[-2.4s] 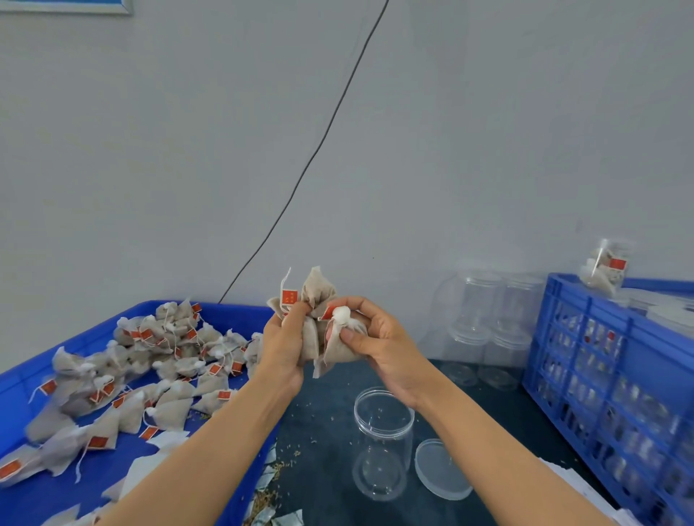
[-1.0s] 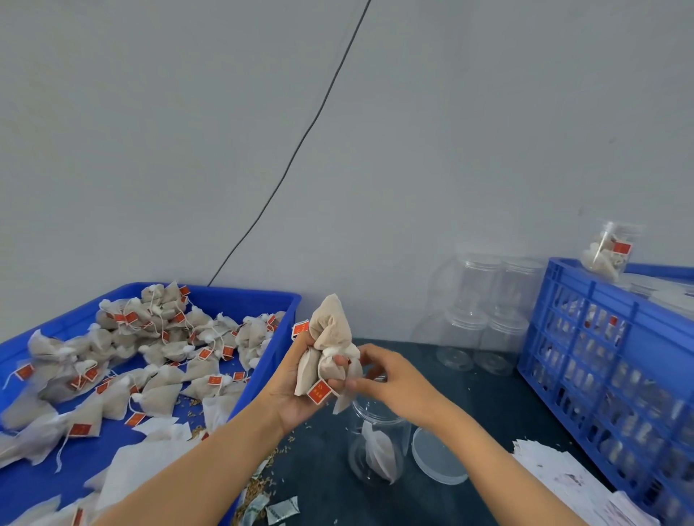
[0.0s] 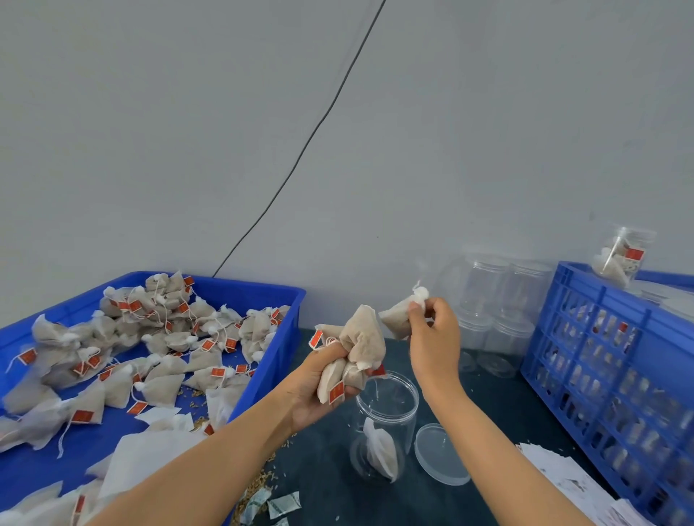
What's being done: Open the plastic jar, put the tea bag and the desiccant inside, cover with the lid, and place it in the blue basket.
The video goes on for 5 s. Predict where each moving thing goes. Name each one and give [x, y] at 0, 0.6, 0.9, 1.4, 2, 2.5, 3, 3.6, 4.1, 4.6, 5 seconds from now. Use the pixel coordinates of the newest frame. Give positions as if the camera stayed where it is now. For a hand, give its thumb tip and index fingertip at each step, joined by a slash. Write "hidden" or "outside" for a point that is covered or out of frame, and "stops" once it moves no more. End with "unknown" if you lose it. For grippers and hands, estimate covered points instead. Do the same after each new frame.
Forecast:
bunch of tea bags: [347, 358] [337, 351] [340, 353] [339, 361] [335, 359] [341, 368] [339, 371] [334, 364] [327, 373] [278, 356] hidden
tea bag with red tag: [403, 314] [386, 401] [381, 420] [381, 420] hidden hidden hidden hidden hidden hidden hidden
tea bag with red tag: [364, 334] [352, 325] [359, 331] [374, 344] [389, 422] [389, 441] [389, 441] hidden hidden hidden hidden
tea bag with red tag: hidden [317, 332] [322, 333] [329, 333] [324, 333] [346, 335] [385, 334] [378, 428] [376, 433] [376, 433] hidden
tea bag with red tag: hidden hidden hidden hidden [353, 362] [357, 374] [359, 367] [352, 361] [350, 365] [376, 338] [385, 375]
left hand: [355, 345]/[364, 346] [345, 335]/[357, 339] [351, 341]/[354, 342] [355, 337]/[366, 341] [347, 333]/[350, 338] [328, 321]/[370, 340] [333, 325]/[363, 343] [321, 323]/[352, 339] [345, 343]/[358, 340] [290, 323]/[293, 316] [229, 380]/[223, 391]
right hand: [414, 299]/[408, 307] [391, 383]/[376, 376] [377, 306]/[371, 304] [356, 368]/[353, 332] [398, 401]/[376, 398] [338, 341]/[340, 334] [378, 326]/[397, 316] [372, 408]/[364, 407] [342, 350]/[351, 350] [384, 317]/[379, 317] [386, 364]/[379, 359]

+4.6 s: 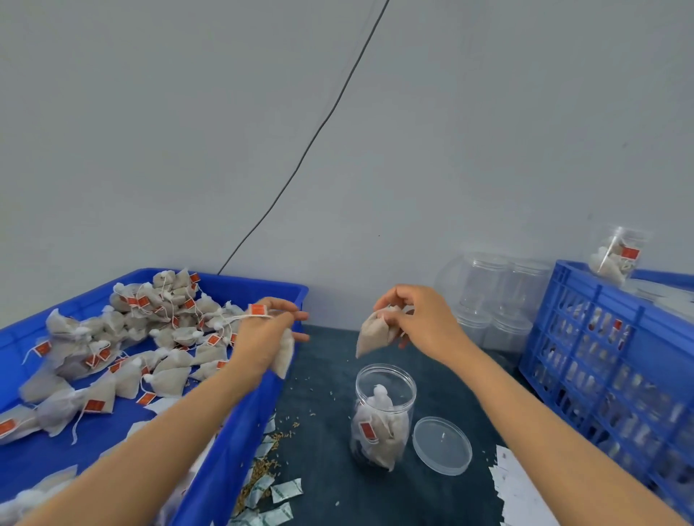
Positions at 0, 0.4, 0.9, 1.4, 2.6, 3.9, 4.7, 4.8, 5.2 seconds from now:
tea bag with red tag: [375, 333] [384, 369] [384, 380] [380, 408] [382, 405] hidden hidden hidden hidden
white paper slip: hidden hidden hidden hidden hidden hidden [471, 387] [434, 369] [408, 386]
left hand: [292, 318]/[296, 312] [234, 373]/[228, 384] [266, 342]/[268, 328] [290, 373]/[299, 366] [287, 508]/[279, 482] [409, 421]/[380, 360] [408, 429]/[382, 354] [403, 435]/[378, 347] [398, 435]/[382, 355]
right hand: [383, 313]/[379, 313] [385, 358]/[379, 353] [389, 367]/[376, 364] [397, 393]/[387, 407] [428, 484]/[407, 491] [520, 455]/[509, 451] [471, 369]/[480, 391] [429, 354]/[429, 366] [384, 391]/[375, 395]

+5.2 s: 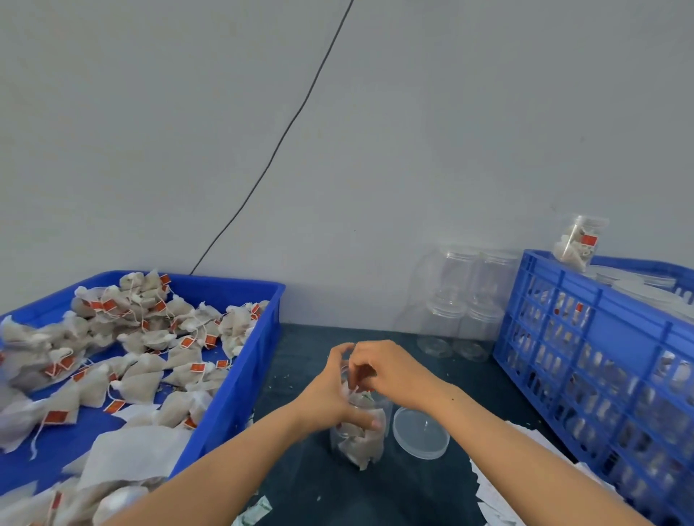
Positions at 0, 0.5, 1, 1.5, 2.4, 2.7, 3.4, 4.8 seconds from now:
clear plastic jar: [360, 421] [362, 414] [364, 410] [376, 404] [371, 363] [376, 358] [364, 375] [368, 372]
clear round jar lid: [421, 432] [421, 432] [418, 429] [408, 394] [391, 335] [414, 320] [386, 337] [386, 324]
white paper slip: [385, 375] [355, 397] [358, 394] [368, 395] [389, 375] [385, 377] [376, 380] [389, 375]
left hand: [377, 424]/[360, 347] [383, 423]/[355, 341] [383, 417]/[357, 356] [390, 432]/[363, 382] [400, 398]/[370, 333] [337, 330]/[348, 337] [353, 349]/[384, 384] [354, 360]/[391, 385]
right hand: [363, 382]/[354, 387] [419, 345]/[396, 340] [409, 454]/[413, 393] [399, 418]/[390, 350] [368, 342]/[371, 303] [387, 321]/[388, 298] [369, 347]/[352, 302] [359, 333]/[353, 301]

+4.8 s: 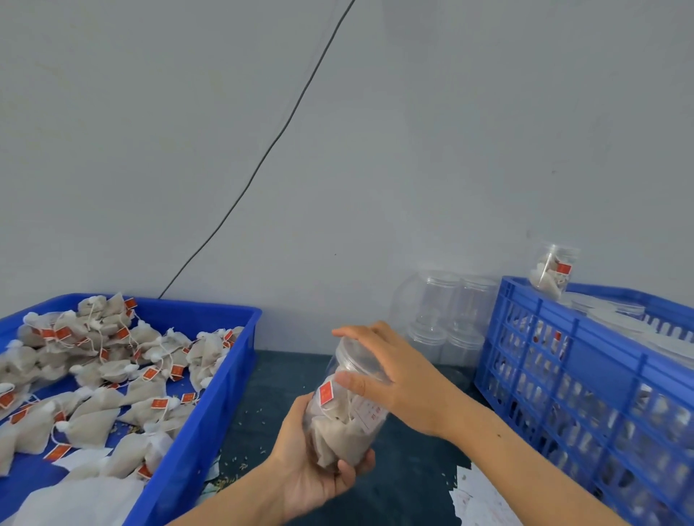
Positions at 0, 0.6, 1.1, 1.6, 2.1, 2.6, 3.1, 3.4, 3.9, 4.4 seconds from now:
clear plastic jar: [346, 410] [334, 406] [332, 395] [333, 407] [345, 399] [456, 344] [636, 322] outside outside [671, 326]
clear round jar lid: [364, 361] [356, 356] [353, 351] [358, 356] [385, 352] [474, 289] [650, 263] outside outside [674, 308]
white paper slip: [368, 412] [353, 413] [352, 395] [350, 405] [365, 400] [473, 320] hidden hidden hidden hidden
left hand: [331, 396]/[370, 423] [303, 385]/[342, 407] [307, 374]/[343, 396] [306, 376]/[332, 393] [322, 373]/[348, 383] [410, 326]/[455, 338] [576, 284]/[596, 275] [693, 243]/[681, 212] [673, 282]/[690, 248] [643, 300]/[642, 301]
right hand: [335, 371]/[331, 334] [331, 351]/[333, 331] [333, 352]/[321, 320] [337, 341]/[335, 338] [349, 342]/[374, 308] [445, 313]/[478, 303] [608, 297]/[612, 274] outside [681, 287]/outside [653, 340]/[666, 321]

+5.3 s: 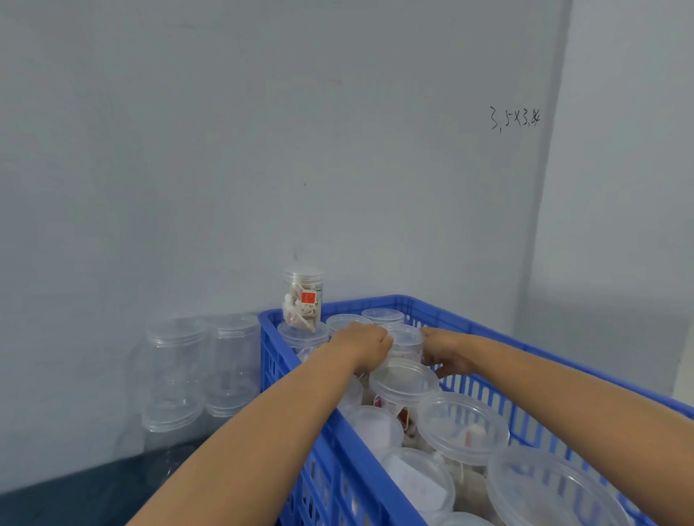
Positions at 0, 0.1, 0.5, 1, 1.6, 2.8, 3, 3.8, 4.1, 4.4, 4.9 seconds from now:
clear plastic jar: [399, 351] [401, 351] [366, 352] hidden hidden hidden hidden hidden hidden hidden hidden
clear round jar lid: [401, 335] [403, 335] [368, 335] hidden hidden hidden hidden hidden hidden hidden hidden
clear plastic jar: [176, 365] [176, 365] [176, 365] [176, 365] [176, 365] [22, 436] outside outside outside outside outside
clear round jar lid: [177, 331] [177, 331] [177, 331] [177, 331] [177, 331] [45, 392] [1, 501] outside outside outside outside
left hand: [386, 335]/[380, 350] [388, 331]/[382, 344] [343, 329]/[361, 312] [87, 435]/[120, 417] [142, 405]/[115, 368] [62, 470]/outside outside outside outside outside outside
right hand: [418, 363]/[405, 350] [422, 360]/[412, 340] [383, 315]/[373, 310] [197, 379]/[185, 365] [183, 395]/[195, 371] [70, 414]/[73, 397] outside/[31, 464] outside outside outside outside

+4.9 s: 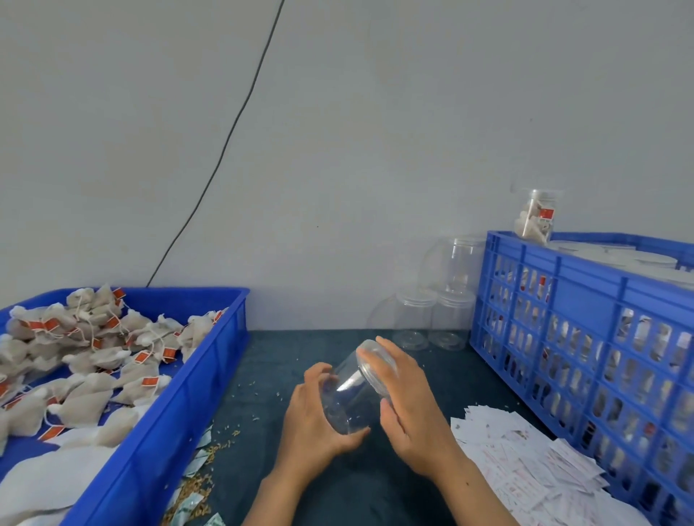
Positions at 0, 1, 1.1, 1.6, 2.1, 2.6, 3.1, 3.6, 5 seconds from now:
clear plastic jar: [354, 393] [358, 394] [360, 394] [357, 394] [362, 395] [361, 394] [366, 400] [326, 376] [333, 404]
clear round jar lid: [377, 369] [388, 391] [389, 391] [386, 390] [393, 389] [391, 390] [398, 382] [402, 379] [389, 429]
left hand: [373, 434]/[344, 371] [346, 429]/[340, 372] [349, 431]/[340, 371] [348, 433]/[337, 371] [353, 431]/[342, 369] [347, 432]/[339, 372] [376, 449]/[352, 377] [336, 403]/[317, 365] [342, 450]/[325, 388]
right hand: [379, 397]/[361, 348] [380, 392]/[390, 348] [382, 370]/[396, 344] [372, 383]/[390, 349] [385, 414]/[380, 344] [374, 378]/[391, 344] [384, 410]/[386, 338] [384, 385]/[395, 338] [383, 415]/[387, 391]

